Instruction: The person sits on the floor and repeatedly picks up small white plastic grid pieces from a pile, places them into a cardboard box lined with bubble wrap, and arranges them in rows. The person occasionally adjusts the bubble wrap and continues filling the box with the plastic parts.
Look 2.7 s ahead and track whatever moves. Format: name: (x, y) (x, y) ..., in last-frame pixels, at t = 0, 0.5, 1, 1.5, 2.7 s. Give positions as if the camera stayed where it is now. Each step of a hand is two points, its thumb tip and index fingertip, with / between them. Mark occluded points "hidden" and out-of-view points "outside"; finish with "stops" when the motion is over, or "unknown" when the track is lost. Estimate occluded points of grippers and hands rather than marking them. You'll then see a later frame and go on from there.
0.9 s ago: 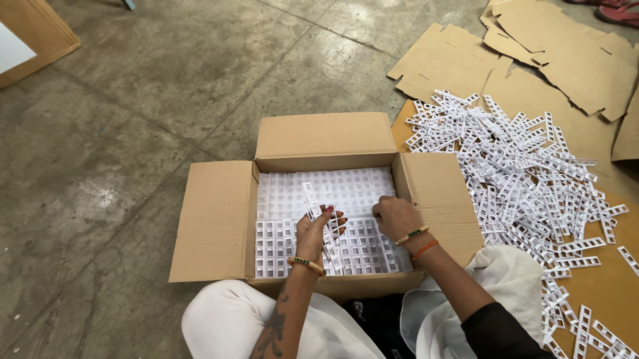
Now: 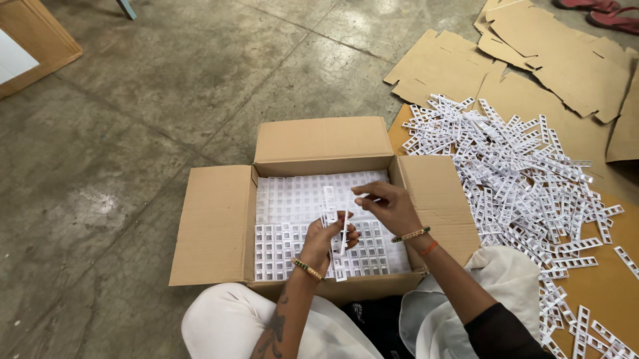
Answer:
bunch of white plastic grid strips: (333, 231) (338, 235) (322, 229) (325, 225) (349, 247)
white plastic grid strip: (344, 231) (356, 227) (390, 246) (391, 249) hidden
left hand: (341, 219)/(347, 217) (346, 222)/(351, 221) (329, 216)/(333, 210) (328, 216)/(336, 206) (361, 233)/(365, 234)
right hand: (359, 203)/(356, 192) (366, 199)/(363, 191) (389, 218)/(386, 220) (387, 220)/(384, 222) (371, 186)/(369, 184)

